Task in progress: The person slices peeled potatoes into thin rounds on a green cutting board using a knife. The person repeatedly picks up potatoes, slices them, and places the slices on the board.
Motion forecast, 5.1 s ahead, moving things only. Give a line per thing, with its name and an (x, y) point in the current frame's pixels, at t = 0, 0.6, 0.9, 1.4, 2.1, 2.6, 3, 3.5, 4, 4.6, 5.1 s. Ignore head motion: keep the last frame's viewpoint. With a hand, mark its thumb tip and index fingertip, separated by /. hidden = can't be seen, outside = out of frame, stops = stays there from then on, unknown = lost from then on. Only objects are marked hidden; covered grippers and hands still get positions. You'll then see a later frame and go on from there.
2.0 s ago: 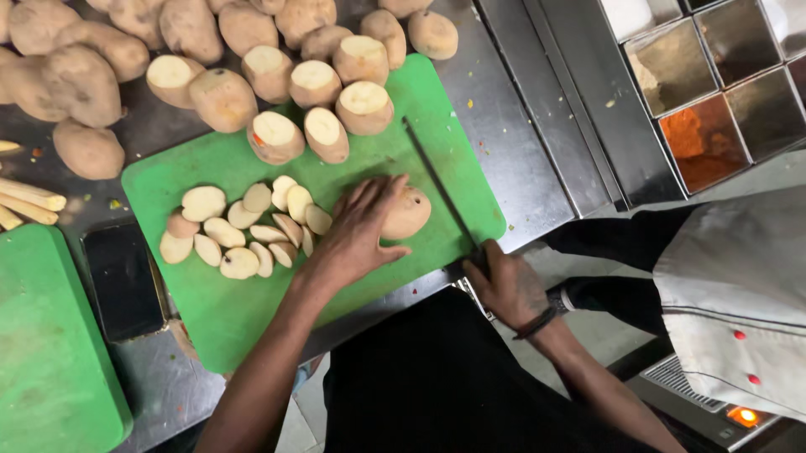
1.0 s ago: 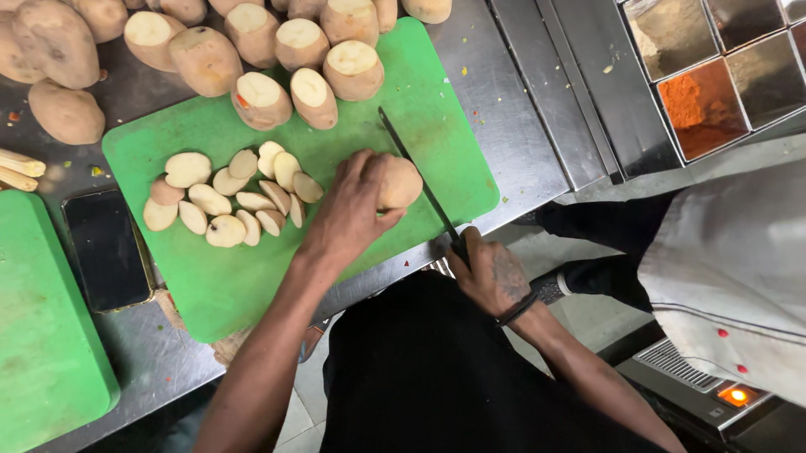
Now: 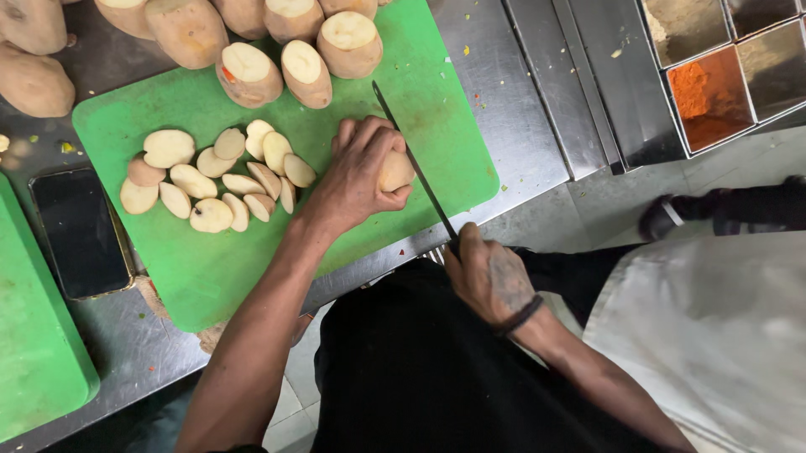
long knife with black handle: (427, 189) (455, 183) (454, 176) (457, 165) (457, 168) (439, 177) (419, 193) (411, 202) (449, 187) (466, 185) (487, 149)
oval potato with a dark eye: (387, 169) (387, 170) (391, 172) (381, 159) (370, 152) (366, 155) (364, 160) (361, 164) (364, 169) (372, 169) (339, 169)
left hand: (401, 188)/(399, 146) (395, 203)/(383, 144) (387, 206)/(363, 151) (394, 177)/(373, 124) (388, 177)/(355, 108) (385, 185)/(373, 123) (377, 183)/(367, 133) (379, 181)/(365, 128) (394, 200)/(351, 138) (401, 195)/(352, 134) (296, 166)/(335, 145)
right hand: (448, 250)/(468, 237) (462, 232)/(464, 243) (464, 226)/(467, 238) (466, 217)/(473, 225) (470, 213)/(473, 224) (457, 230)/(475, 220) (451, 255)/(470, 241) (435, 254)/(453, 246) (462, 242)/(467, 250) (483, 226)/(485, 244) (486, 197)/(491, 208)

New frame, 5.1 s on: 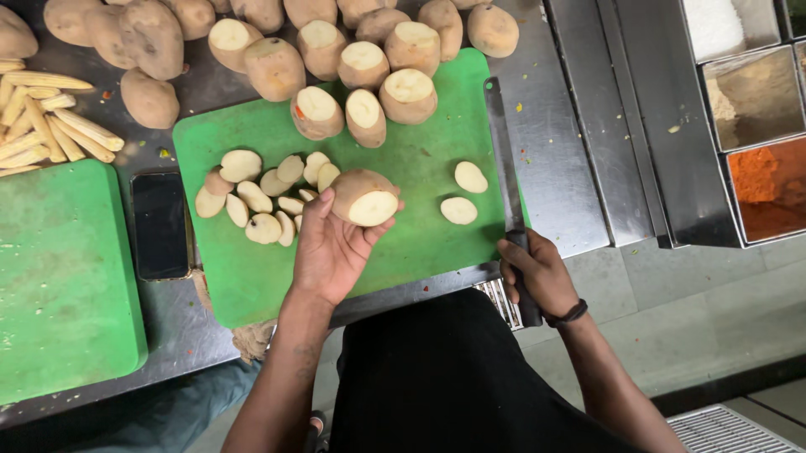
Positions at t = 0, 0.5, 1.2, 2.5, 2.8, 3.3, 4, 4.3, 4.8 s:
long knife with black handle: (510, 198) (517, 192) (521, 189) (540, 193) (537, 195) (534, 197) (536, 203) (539, 214) (535, 219)
oval potato with a dark eye: (364, 199) (402, 204) (261, 106) (259, 117) stops
small brown potato: (380, 25) (380, 25) (380, 25) (380, 25) (380, 25) outside (424, 149) (421, 203) (411, 12)
left hand: (326, 192)/(365, 177) (379, 181)/(399, 191) (299, 129)/(243, 60) (366, 189)/(348, 164) (388, 117)/(362, 72) (381, 37)/(413, 0) (434, 176)/(431, 114) (428, 233)/(420, 171) (417, 50)/outside
right hand: (503, 243)/(507, 254) (505, 236)/(506, 245) (510, 235)/(509, 246) (527, 232)/(522, 245) (528, 235)/(520, 247) (522, 237)/(514, 247) (524, 243)/(518, 255) (523, 252)/(517, 264) (520, 255)/(514, 266)

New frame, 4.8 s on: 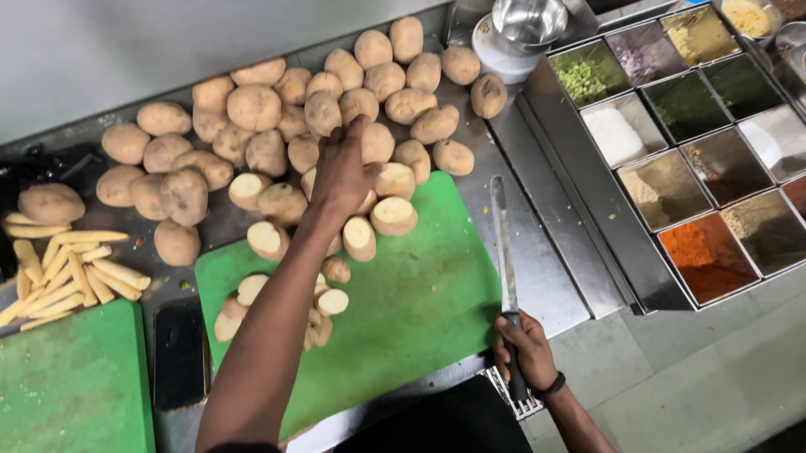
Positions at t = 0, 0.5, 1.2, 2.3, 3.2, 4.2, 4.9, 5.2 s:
long knife with black handle: (508, 283) (508, 284) (505, 283) (498, 270) (446, 314) (446, 319) (443, 314) (436, 319)
small brown potato: (374, 142) (376, 132) (379, 119) stops
smooth rounded potato: (254, 107) hidden hidden (381, 263) (400, 290) (403, 293) (391, 302) (395, 299)
left hand: (383, 166)/(364, 115) (401, 107)/(415, 83) (286, 104)/(269, 100) (380, 265)/(375, 234) (417, 311)/(411, 271) (419, 306)/(404, 269) (411, 332)/(389, 286) (412, 318)/(404, 284)
right hand: (502, 318)/(500, 330) (506, 324)/(502, 330) (502, 323)/(499, 330) (495, 307)/(493, 319) (468, 368)/(484, 359) (458, 369)/(474, 365) (462, 367)/(477, 359) (462, 381)/(481, 376)

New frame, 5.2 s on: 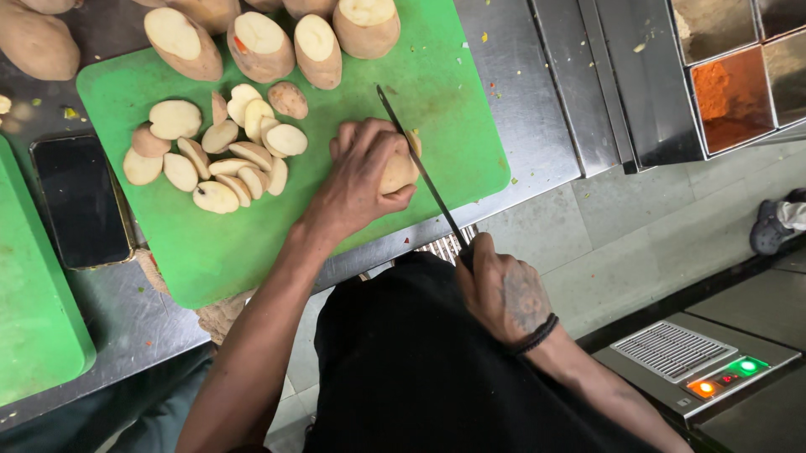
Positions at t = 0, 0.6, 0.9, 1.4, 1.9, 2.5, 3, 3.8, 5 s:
long knife with black handle: (436, 195) (426, 209) (447, 194) (523, 150) (537, 131) (531, 136) (529, 128) (503, 139) (443, 189)
smooth rounded potato: (390, 167) (390, 176) (370, 173) (432, 131) (434, 7) stops
knobbly potato: outside outside outside outside outside outside outside (395, 162) (392, 161)
yellowish potato slice: (416, 143) (416, 143) (416, 143) hidden hidden (315, 145) (309, 137) stops
left hand: (407, 192)/(403, 148) (406, 195)/(399, 146) (398, 202)/(370, 144) (442, 165)/(425, 93) (470, 156)/(461, 116) (332, 144)/(302, 114) outside (406, 198)/(400, 149) (406, 180)/(408, 142)
right hand: (460, 262)/(482, 258) (444, 261)/(462, 254) (455, 253)/(460, 261) (504, 191)/(504, 200) (515, 176)/(515, 189) (517, 184)/(510, 196) (516, 176)/(506, 184) (496, 201)/(498, 206) (472, 255)/(490, 247)

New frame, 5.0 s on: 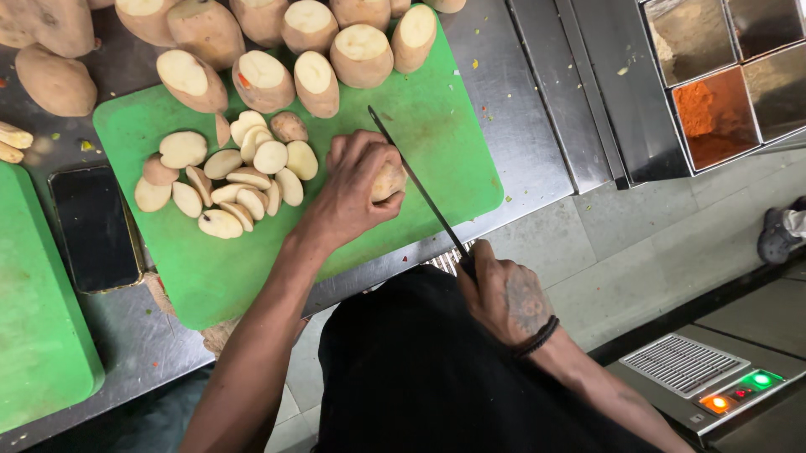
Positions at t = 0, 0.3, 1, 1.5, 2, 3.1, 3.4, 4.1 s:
knobbly potato: (382, 180) (380, 179) (376, 190) (382, 217) (379, 200) (384, 189) stops
left hand: (396, 198)/(396, 162) (393, 194)/(394, 161) (380, 210)/(385, 172) (396, 253)/(380, 209) (386, 202)/(344, 197) (404, 214)/(394, 162) (400, 208)/(392, 158) (397, 216)/(389, 160)
right hand: (461, 269)/(479, 261) (457, 271)/(476, 259) (463, 263)/(475, 257) (462, 265)/(476, 255) (460, 263)/(477, 257) (453, 265)/(469, 254) (455, 275)/(476, 268) (442, 268)/(456, 256)

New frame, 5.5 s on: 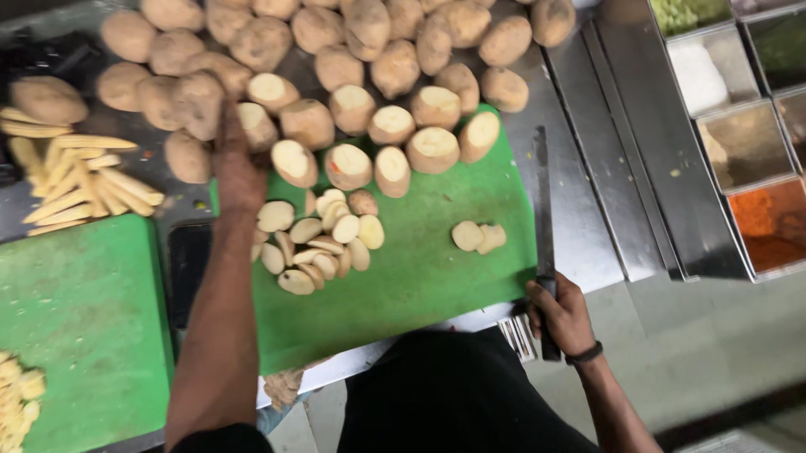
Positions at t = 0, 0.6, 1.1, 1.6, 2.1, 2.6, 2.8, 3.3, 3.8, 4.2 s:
long knife with black handle: (545, 242) (550, 240) (542, 246) (539, 253) (541, 251) (543, 252) (545, 254) (551, 264) (557, 263) (556, 254)
long creased potato: (366, 26) (366, 26) (366, 26) (357, 10) (306, 30) (391, 157) (425, 219) (391, 178) (344, 63) (344, 23)
large lumpy potato with dark patches: (199, 103) (222, 117) stops
left hand: (238, 159)/(208, 112) (443, 253)/(451, 227) (380, 201)/(375, 173) (382, 25)/outside (269, 11)/(294, 11) (340, 125)/(405, 147) (380, 184)/(437, 210) (408, 202)/(379, 148) (340, 96)/(335, 40) (187, 27)/outside
right hand: (531, 283)/(528, 289) (537, 285)/(536, 294) (531, 286)/(531, 298) (531, 294)/(525, 297) (530, 292)/(524, 294) (532, 292)/(530, 302) (531, 290)/(528, 300) (532, 303)/(529, 307) (539, 308)/(531, 305) (531, 291)/(529, 280)

